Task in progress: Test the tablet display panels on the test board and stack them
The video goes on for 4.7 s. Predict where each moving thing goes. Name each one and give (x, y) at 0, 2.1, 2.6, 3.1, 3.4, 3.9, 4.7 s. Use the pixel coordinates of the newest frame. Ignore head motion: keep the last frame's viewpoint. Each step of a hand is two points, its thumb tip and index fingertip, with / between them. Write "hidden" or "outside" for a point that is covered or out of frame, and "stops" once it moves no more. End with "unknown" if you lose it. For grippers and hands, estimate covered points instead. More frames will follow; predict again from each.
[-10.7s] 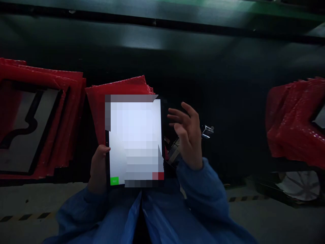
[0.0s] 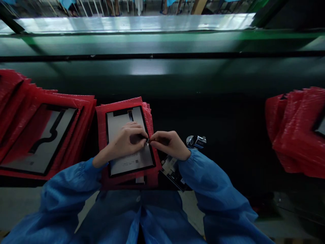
tablet display panel: (129, 141) (48, 138) stops
red bubble-wrap sleeve: (128, 141) (50, 138) (46, 135) stops
orange flex test cable: (152, 142) (153, 139) (152, 144) (145, 146) (143, 153) (143, 150) (144, 153)
left hand: (145, 139)/(147, 141) (29, 119)/(22, 121) (123, 128)/(128, 127) (114, 140)/(126, 163) (130, 154)/(129, 162) (134, 150)/(135, 153) (135, 153)/(137, 156)
right hand: (150, 144)/(150, 144) (157, 143)/(157, 144) (152, 144)/(152, 146) (144, 145)/(143, 147) (140, 150)/(140, 152) (141, 151)/(140, 154) (141, 153)/(141, 156)

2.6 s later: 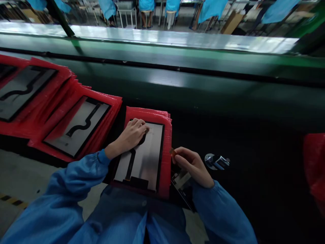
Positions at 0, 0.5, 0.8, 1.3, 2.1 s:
orange flex test cable: (173, 154) (166, 155) (162, 160) (162, 157) (162, 161)
left hand: (144, 132)/(147, 132) (141, 143)/(147, 167) (152, 160)/(149, 167) (154, 155)/(153, 159) (153, 159)/(154, 162)
right hand: (174, 154)/(171, 156) (167, 154)/(163, 155) (161, 158)/(158, 159) (161, 159)/(157, 161) (160, 161)/(158, 163)

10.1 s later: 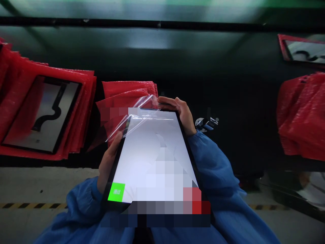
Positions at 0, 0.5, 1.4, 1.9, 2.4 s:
tablet display panel: (152, 156) (151, 147) (130, 137) (117, 128) (99, 115)
red bubble-wrap sleeve: (124, 129) (124, 126) (131, 124) hidden hidden
left hand: (122, 134)/(131, 130) (125, 140)/(125, 135) (106, 135)/(106, 135) unknown
right hand: (179, 92)/(159, 100) (206, 82)/(186, 108) (201, 141)/(198, 139) (200, 143)/(196, 142) (165, 146)/(158, 128)

